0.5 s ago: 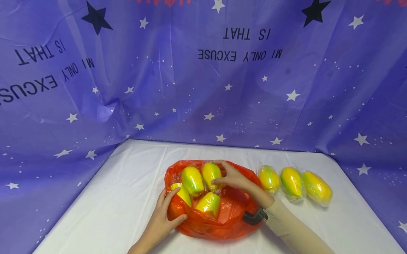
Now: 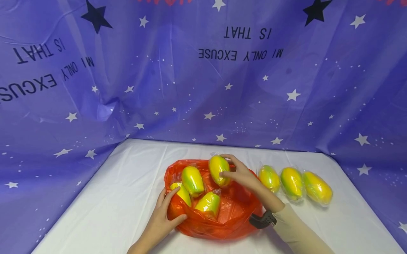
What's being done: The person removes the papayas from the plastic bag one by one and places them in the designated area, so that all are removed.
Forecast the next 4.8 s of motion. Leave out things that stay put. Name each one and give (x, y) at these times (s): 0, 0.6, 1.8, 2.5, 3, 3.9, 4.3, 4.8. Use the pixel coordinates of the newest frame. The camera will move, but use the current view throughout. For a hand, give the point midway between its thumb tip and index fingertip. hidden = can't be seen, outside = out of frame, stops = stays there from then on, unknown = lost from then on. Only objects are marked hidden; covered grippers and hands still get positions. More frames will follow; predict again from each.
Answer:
yellow-green wrapped papaya: (219, 171) (230, 171) (260, 184) (272, 194) (276, 204) (274, 204) stops
right hand: (219, 165) (230, 165) (263, 178) (277, 187) (281, 196) (278, 199) stops

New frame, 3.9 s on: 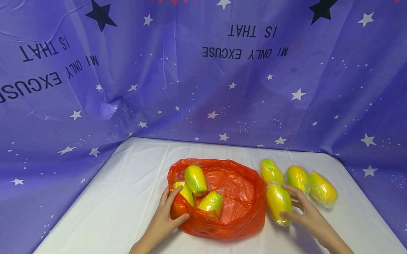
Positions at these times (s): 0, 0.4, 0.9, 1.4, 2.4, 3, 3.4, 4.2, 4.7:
right hand: (282, 199) (280, 202) (279, 201) (278, 198) (260, 183) (234, 188) (218, 198) (207, 207) (207, 207)

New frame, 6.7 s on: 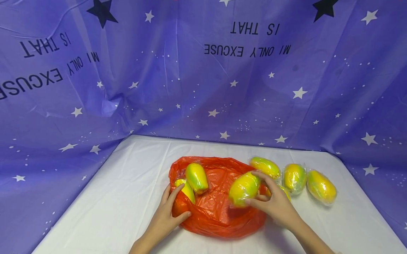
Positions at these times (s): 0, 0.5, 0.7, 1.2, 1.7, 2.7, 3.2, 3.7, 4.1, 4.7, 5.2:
yellow-green wrapped papaya: (244, 189) (257, 187) (264, 188) (278, 189) (292, 192) (304, 204) (305, 209) stops
right hand: (248, 187) (263, 184) (269, 183) (286, 184) (300, 186) (309, 195) (308, 200) (307, 202) stops

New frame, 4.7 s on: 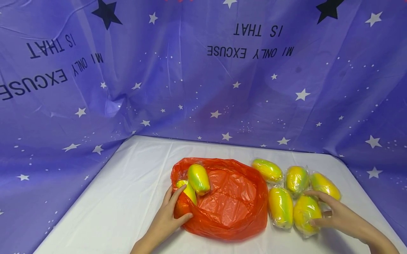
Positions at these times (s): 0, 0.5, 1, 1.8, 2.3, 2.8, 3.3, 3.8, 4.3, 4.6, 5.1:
right hand: (308, 207) (308, 206) (307, 195) (268, 182) (240, 182) (219, 182) (209, 177) (199, 174) (197, 173) (198, 174) (202, 175)

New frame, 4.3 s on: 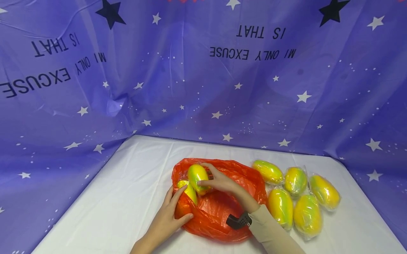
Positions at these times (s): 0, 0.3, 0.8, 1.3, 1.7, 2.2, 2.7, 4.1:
yellow-green wrapped papaya: (199, 179) (199, 179) (201, 179) (206, 178) (210, 178) (218, 182) (229, 188) (263, 193)
right hand: (198, 174) (199, 174) (202, 175) (208, 175) (213, 175) (222, 179) (232, 185) (270, 188)

